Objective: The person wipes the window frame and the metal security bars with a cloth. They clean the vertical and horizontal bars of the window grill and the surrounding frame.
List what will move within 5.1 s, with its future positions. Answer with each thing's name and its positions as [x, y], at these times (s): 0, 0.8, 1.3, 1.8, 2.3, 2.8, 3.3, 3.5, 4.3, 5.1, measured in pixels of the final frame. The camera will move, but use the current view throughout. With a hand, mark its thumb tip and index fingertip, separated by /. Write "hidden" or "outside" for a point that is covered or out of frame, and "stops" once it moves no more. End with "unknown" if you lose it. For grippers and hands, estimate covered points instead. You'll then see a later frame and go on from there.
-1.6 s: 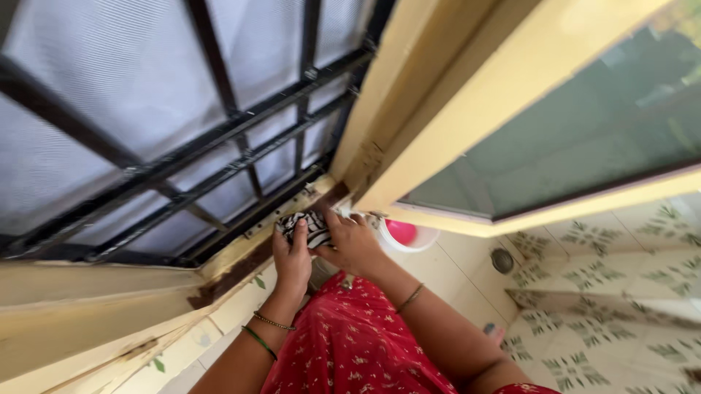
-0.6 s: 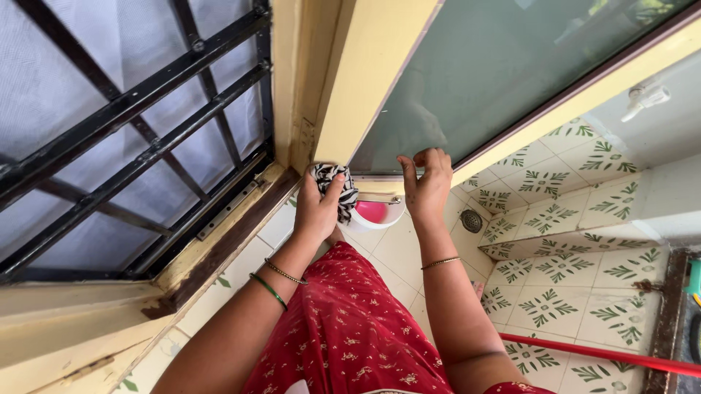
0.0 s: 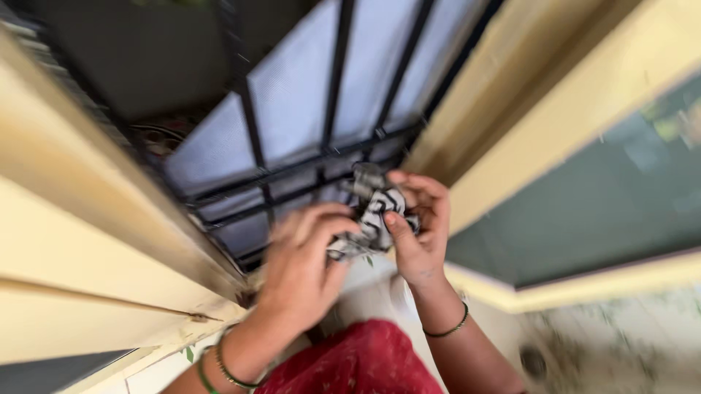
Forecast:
black-and-white striped cloth: [372, 213] outside outside [182, 101] [207, 152] outside outside [289, 21] [326, 158] outside
left hand: [340, 257]/[345, 228] [220, 37]/outside outside [241, 122]/[146, 106] [252, 170]/[175, 167] outside outside [341, 32]/[285, 0] [397, 148]/[321, 131] outside
right hand: [389, 214]/[405, 189] [258, 51]/outside outside [170, 105]/[193, 41] [218, 161]/[226, 120] outside outside [317, 52]/[288, 57] [328, 172]/[333, 136] [344, 53]/[359, 13]

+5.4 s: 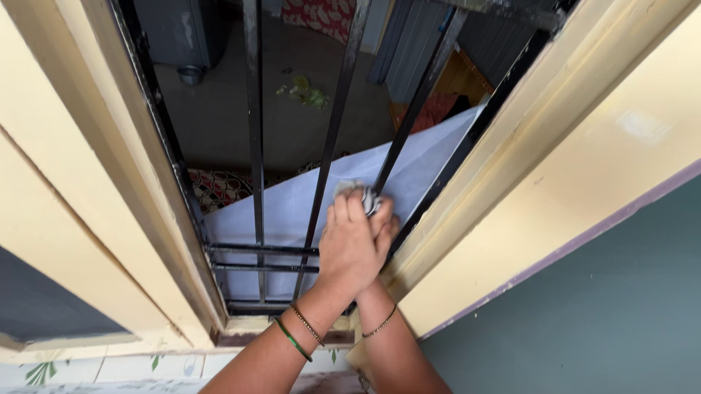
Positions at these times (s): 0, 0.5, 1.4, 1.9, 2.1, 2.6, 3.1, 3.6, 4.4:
black-and-white striped cloth: [363, 198] [361, 242] [347, 258] [273, 251] [211, 285] [252, 317] [252, 293] [251, 302] hidden
left hand: [388, 227]/[366, 191] [378, 259]/[344, 224] [320, 273]/[326, 243] [229, 275]/[234, 251] [204, 311]/[186, 279] [239, 268]/[234, 262] [249, 265]/[245, 255] [234, 276]/[235, 262] [246, 268]/[247, 258]
right hand: [344, 225]/[373, 208] [334, 322]/[358, 284] [318, 299]/[339, 265] [250, 288]/[246, 255] [224, 293]/[221, 271] [278, 262]/[290, 242] [269, 267]/[281, 247] [289, 267]/[281, 250] [297, 267]/[289, 248]

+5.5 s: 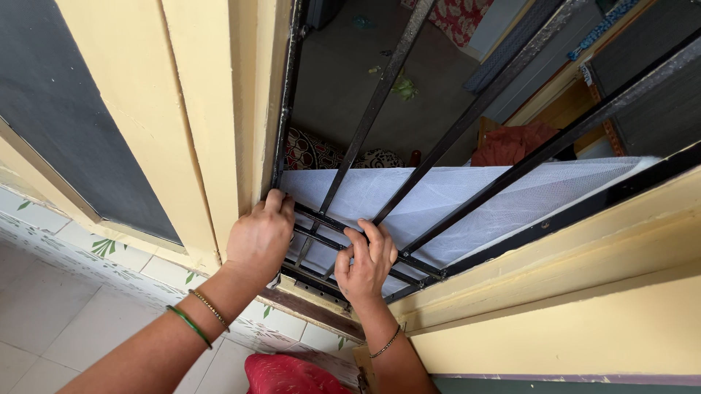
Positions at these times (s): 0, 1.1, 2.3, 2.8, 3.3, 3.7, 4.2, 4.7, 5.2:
black-and-white striped cloth: hidden [281, 275] [278, 111] [281, 100] [289, 62] [290, 95] [272, 32] [240, 43] [272, 124]
left hand: [280, 219]/[283, 208] [276, 221]/[277, 214] [286, 210]/[239, 124] [291, 205]/[228, 129] [286, 209]/[234, 139] [279, 214]/[229, 148] [282, 214]/[239, 145] [283, 211]/[239, 143] [285, 232]/[219, 148]
right hand: [351, 247]/[348, 229] [339, 256]/[340, 241] [278, 101]/[305, 51] [281, 96]/[288, 63] [281, 58]/[306, 29] [276, 100]/[310, 74] [293, 1]/outside outside [242, 151]/[240, 142]

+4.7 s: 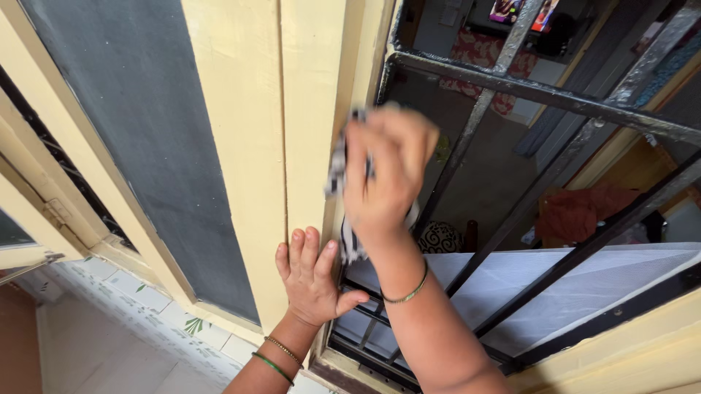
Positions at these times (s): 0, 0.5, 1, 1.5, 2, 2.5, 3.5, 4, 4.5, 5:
black-and-white striped cloth: [348, 181] [355, 221] [376, 201] [354, 201] [386, 198] [471, 141] [574, 192] [644, 216] [700, 230] [490, 147]
left hand: [364, 295]/[327, 238] [368, 314]/[315, 244] [368, 312]/[320, 243] [370, 309]/[326, 244] [362, 314]/[315, 240] [500, 189]/[460, 60] [443, 125]/[471, 61] [456, 140]/[474, 74] [468, 136]/[482, 74] [450, 115]/[468, 65]
right hand: [350, 138]/[348, 130] [331, 245]/[331, 239] [395, 188]/[406, 181] [354, 196]/[388, 149] [396, 201]/[426, 150] [510, 95]/[514, 63] [665, 166]/[681, 122] outside outside [504, 116]/[503, 74]

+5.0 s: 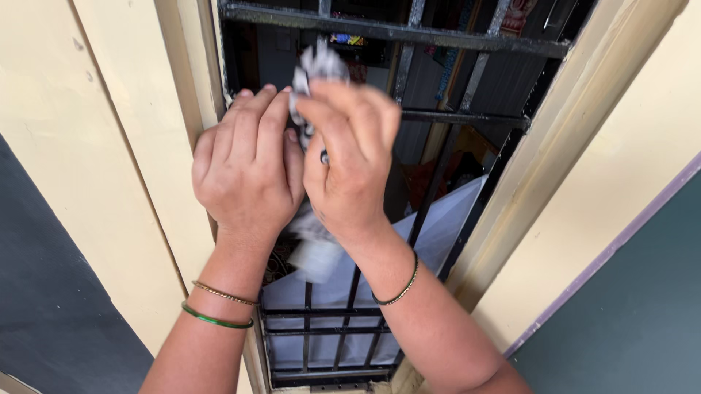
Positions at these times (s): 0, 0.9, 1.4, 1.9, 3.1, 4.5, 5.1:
black-and-white striped cloth: [313, 142] [228, 52] [304, 112] [413, 106] [491, 98] [317, 87] [291, 126]
left hand: [285, 130]/[280, 93] [305, 132]/[240, 90] [268, 124]/[247, 84] [317, 81]/[334, 27] [320, 84]/[338, 31] [331, 188]/[306, 175] [318, 214]/[304, 216]
right hand: [314, 120]/[297, 94] [233, 36]/outside [331, 67]/[296, 15] [431, 77]/[431, 32] [529, 97]/[545, 37] [277, 77]/[263, 26] [280, 140]/[286, 112]

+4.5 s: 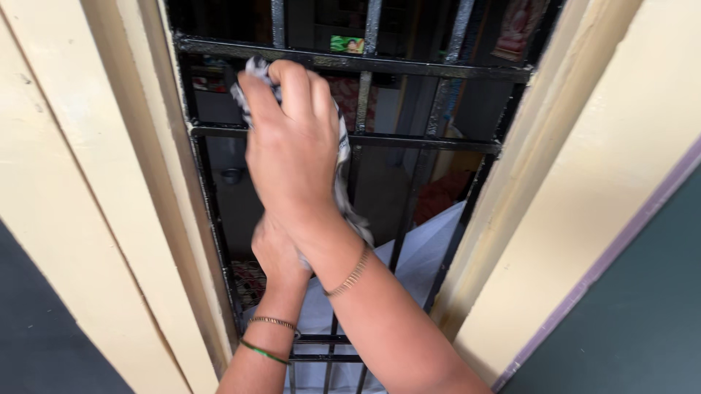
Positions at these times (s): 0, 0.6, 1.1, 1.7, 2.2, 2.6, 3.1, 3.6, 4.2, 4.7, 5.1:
black-and-white striped cloth: [290, 120] [271, 154] [286, 184] [291, 284] [333, 212] [366, 176] [350, 286] [397, 253] [409, 241] [385, 316] [400, 331]
left hand: [318, 211]/[294, 198] [305, 236]/[291, 237] [306, 267]/[309, 249] [266, 294]/[254, 247] [300, 257]/[300, 242] [313, 258]/[308, 244] [320, 273]/[286, 239] [362, 264]/[358, 244] [363, 272]/[361, 249] [354, 315]/[345, 267] [356, 340]/[338, 272]
right hand: [254, 111]/[240, 68] [262, 167]/[266, 142] [278, 101]/[277, 96] [279, 295]/[292, 290] [346, 149]/[358, 137] [363, 117]/[360, 129] [330, 287]/[358, 269] [411, 206]/[429, 207] [419, 202]/[437, 209] [374, 324]/[394, 310] [400, 346]/[398, 327]

